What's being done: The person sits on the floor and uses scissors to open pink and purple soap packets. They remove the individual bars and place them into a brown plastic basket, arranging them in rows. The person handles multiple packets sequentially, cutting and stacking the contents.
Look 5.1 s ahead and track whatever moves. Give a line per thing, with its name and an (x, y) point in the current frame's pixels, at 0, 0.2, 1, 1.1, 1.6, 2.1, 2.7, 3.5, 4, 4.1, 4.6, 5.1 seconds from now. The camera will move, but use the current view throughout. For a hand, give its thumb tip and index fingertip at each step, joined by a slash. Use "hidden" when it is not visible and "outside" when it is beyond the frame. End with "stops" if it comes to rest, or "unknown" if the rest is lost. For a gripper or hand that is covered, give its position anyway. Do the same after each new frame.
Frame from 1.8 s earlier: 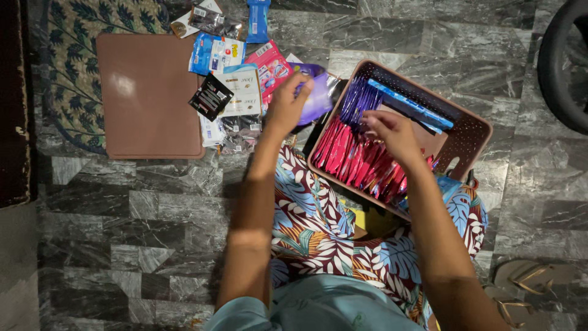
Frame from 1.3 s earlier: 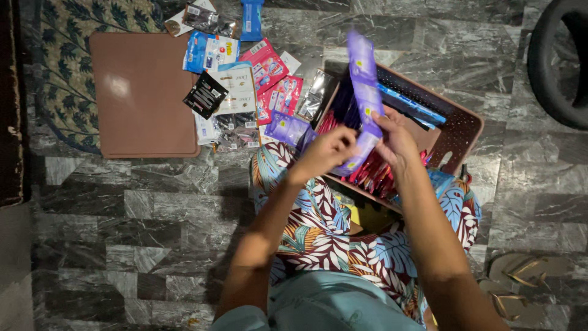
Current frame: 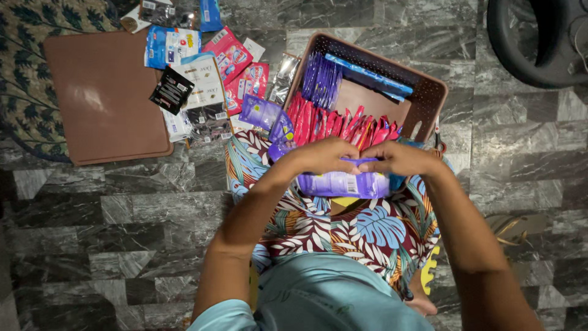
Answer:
strip of purple sachets: (323, 182) (324, 180) (322, 178) (322, 178) (328, 156) (332, 149) (319, 164) (315, 159) (290, 133) (290, 131) (297, 125) (327, 149)
single purple sachet: hidden hidden hidden (384, 177) (376, 166) (369, 171) (369, 171) (369, 171) (369, 171) (369, 171) hidden hidden
single purple sachet: hidden hidden hidden hidden hidden hidden hidden hidden (379, 155) (378, 158) (390, 174) (390, 174)
left hand: (356, 174)/(353, 166) (354, 168)/(353, 163) (356, 175)/(357, 168) (356, 173)/(356, 166) (364, 132)/(369, 116) (342, 153)/(341, 144) (355, 160)/(348, 155) (353, 162)/(352, 157) (352, 150)/(350, 144) (353, 140)/(349, 133) (360, 141)/(356, 116) (340, 145)/(342, 136)
right hand: (364, 168)/(362, 170) (364, 165)/(364, 170) (368, 177)/(365, 172) (369, 181)/(366, 173) (369, 156)/(367, 140) (389, 135)/(388, 126) (361, 161)/(362, 155) (366, 164)/(365, 159) (368, 155)/(368, 150) (365, 152)/(367, 147) (365, 144)/(364, 135) (381, 155)/(378, 139)

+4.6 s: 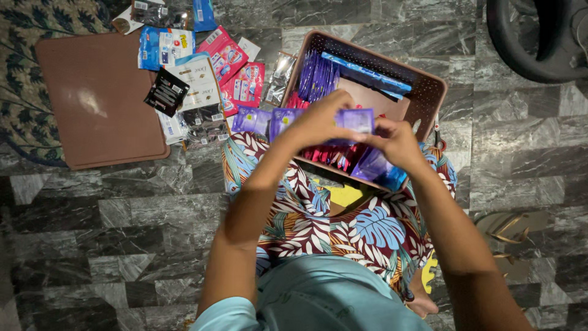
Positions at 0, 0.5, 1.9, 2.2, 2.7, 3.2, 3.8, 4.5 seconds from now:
strip of purple sachets: (292, 123) (324, 147) (326, 154) (318, 151) (299, 129) (308, 133) (330, 137) (331, 152)
single purple sachet: hidden hidden hidden (382, 162) (394, 155) (406, 175) stops
left hand: (357, 138)/(352, 113) (336, 143)/(339, 134) (353, 153)/(346, 147) (349, 156)/(349, 147) (349, 133)/(347, 125) (361, 140)/(360, 128) (339, 141)/(339, 128) (361, 147)/(355, 140)
right hand: (361, 141)/(360, 131) (378, 152)/(374, 135) (361, 158)/(361, 152) (362, 160)/(362, 152) (372, 143)/(376, 139) (360, 156)/(361, 127) (381, 148)/(378, 132) (368, 146)/(362, 143)

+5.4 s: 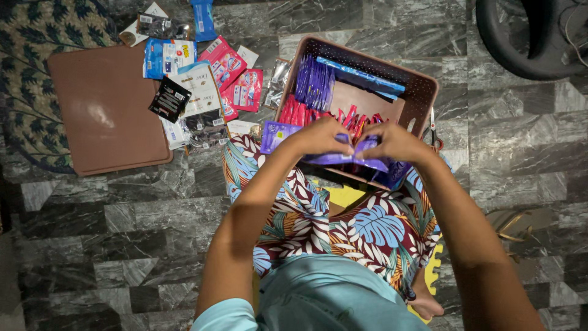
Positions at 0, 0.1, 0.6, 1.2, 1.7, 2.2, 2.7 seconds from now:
strip of purple sachets: (317, 156) (298, 150) (309, 145) (343, 141) (339, 154) (337, 156) (343, 169)
left hand: (348, 157)/(346, 148) (345, 166)/(343, 155) (338, 127)/(340, 123) (334, 145)/(336, 138) (336, 157)/(338, 146) (344, 149)/(338, 145) (342, 166)/(338, 158)
right hand: (360, 160)/(359, 150) (358, 164)/(357, 153) (358, 144)/(360, 138) (376, 133)/(376, 124) (358, 154)/(363, 138) (352, 146)/(350, 146) (353, 169)/(357, 162)

